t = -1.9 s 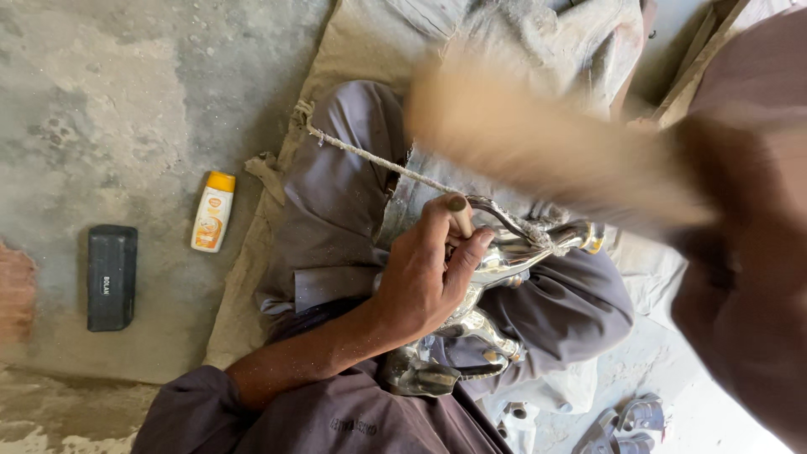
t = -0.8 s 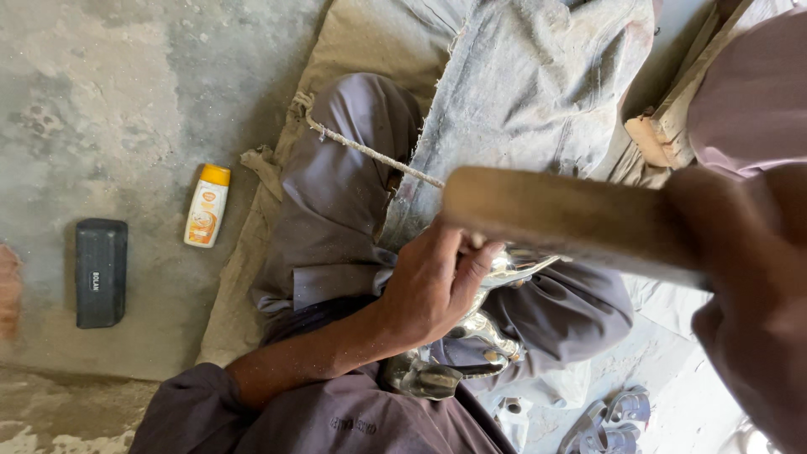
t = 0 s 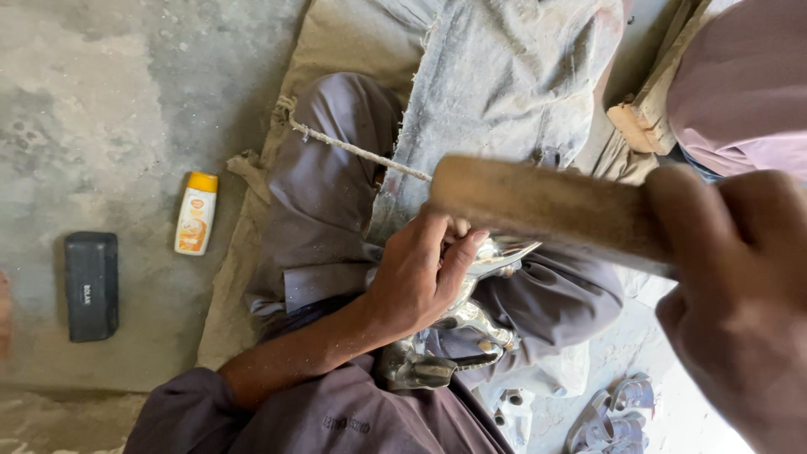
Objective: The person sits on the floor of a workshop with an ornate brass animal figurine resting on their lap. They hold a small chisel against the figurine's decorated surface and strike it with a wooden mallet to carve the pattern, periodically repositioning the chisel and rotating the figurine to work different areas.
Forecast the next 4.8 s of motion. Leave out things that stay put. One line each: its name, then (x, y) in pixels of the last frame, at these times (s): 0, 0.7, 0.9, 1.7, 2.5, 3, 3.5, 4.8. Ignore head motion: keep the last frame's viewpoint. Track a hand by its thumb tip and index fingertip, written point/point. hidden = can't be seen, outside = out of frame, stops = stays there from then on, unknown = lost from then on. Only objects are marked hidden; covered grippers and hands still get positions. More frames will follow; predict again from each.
wooden mallet: (561, 212) (526, 215) (587, 183) (536, 231) (517, 323) (503, 275) (512, 261) (427, 278)
small chisel: (459, 227) (446, 236) (443, 238) hidden (432, 248) hidden hidden hidden
left hand: (479, 237)/(461, 228) (465, 258)/(448, 234) (467, 257)/(449, 238) (464, 259)/(446, 234) (452, 266)/(440, 253) (455, 261)/(443, 236) (447, 257)/(438, 245) (448, 255)/(434, 235)
right hand: (687, 241)/(659, 190) (636, 242)/(627, 159) (645, 225)/(661, 169) (651, 229)/(634, 170) (607, 277)/(637, 242) (609, 276)/(620, 234) (597, 272)/(613, 242) (565, 270)/(581, 208)

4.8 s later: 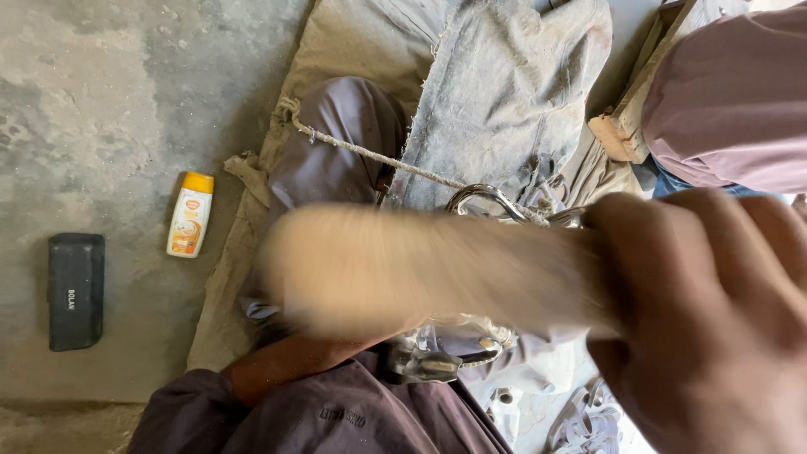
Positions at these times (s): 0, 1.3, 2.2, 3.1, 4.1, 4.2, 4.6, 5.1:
wooden mallet: (448, 271) (414, 266) (439, 209) (399, 338) (544, 277) (571, 249) (519, 269) (505, 263)
small chisel: hidden hidden hidden (381, 253) (431, 279) (429, 280) hidden hidden
ornate brass animal figurine: (448, 338) (448, 338) (448, 338) (436, 304) (443, 316) stops
left hand: (450, 254)/(436, 235) (438, 251)/(443, 237) (420, 244)/(418, 237) (401, 267)/(389, 242) (453, 293)/(440, 276) stops
right hand: (574, 263)/(592, 207) (533, 244)/(543, 197) (538, 230)/(535, 194) (408, 367)/(426, 338) (603, 316)/(631, 272) (587, 318)/(622, 269) (588, 279)/(580, 243) (576, 277)/(560, 252)

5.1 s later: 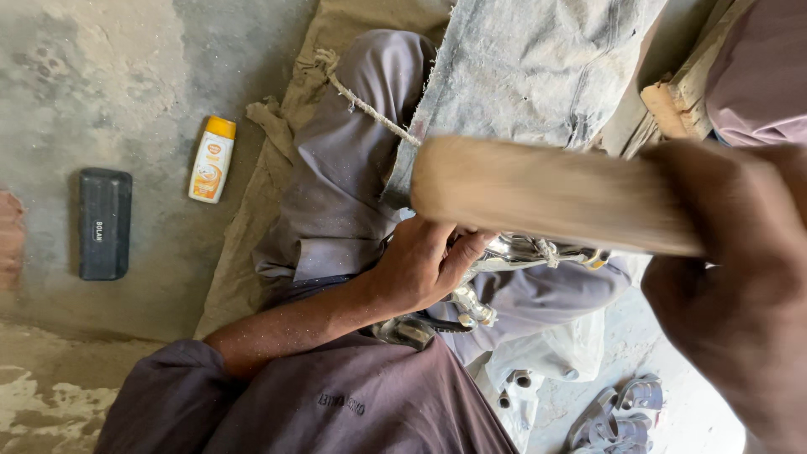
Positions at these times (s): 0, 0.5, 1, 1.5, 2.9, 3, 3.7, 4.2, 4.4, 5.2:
wooden mallet: (561, 195) (538, 193) (518, 197) (514, 196) (620, 218) (679, 194) (657, 208) (628, 256) (645, 257) (648, 255)
small chisel: hidden hidden hidden (449, 228) (492, 220) (493, 222) (489, 230) (492, 230) (490, 230) (481, 234)
left hand: (494, 239)/(480, 224) (488, 239)/(474, 226) (475, 237)/(467, 223) (468, 238)/(460, 221) (492, 251)/(492, 217) (492, 253)/(495, 218) (485, 260)/(495, 219) (483, 254)/(503, 215) (485, 257)/(501, 218) (481, 258)/(493, 222)
right hand: (655, 213)/(637, 177) (640, 211)/(625, 170) (624, 201)/(614, 145) (633, 224)/(615, 170) (651, 282)/(645, 237) (651, 284)/(642, 239) (672, 292)/(658, 235) (670, 302)/(667, 243) (667, 307)/(666, 247) (670, 287)/(671, 244)

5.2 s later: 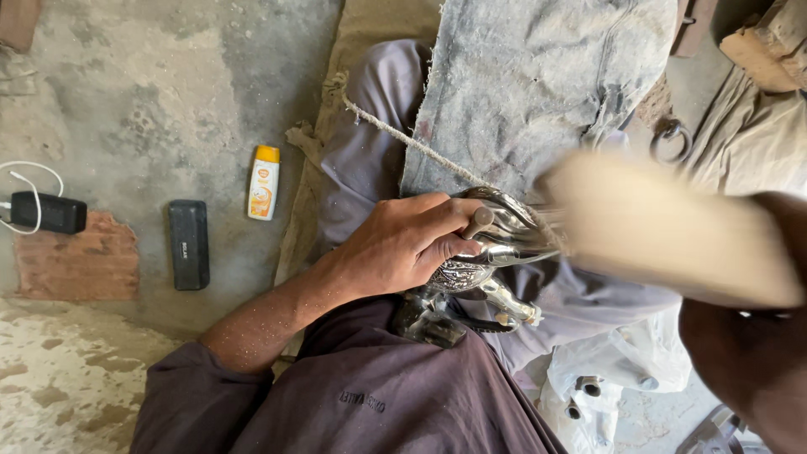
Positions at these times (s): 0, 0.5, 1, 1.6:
wooden mallet: (675, 233) (723, 174) (601, 227) (586, 219)
small chisel: (477, 226) (474, 228) (463, 235) (459, 233)
left hand: (479, 250)/(488, 212) (475, 255)/(481, 217) (471, 256)/(476, 218) (469, 254)/(466, 223)

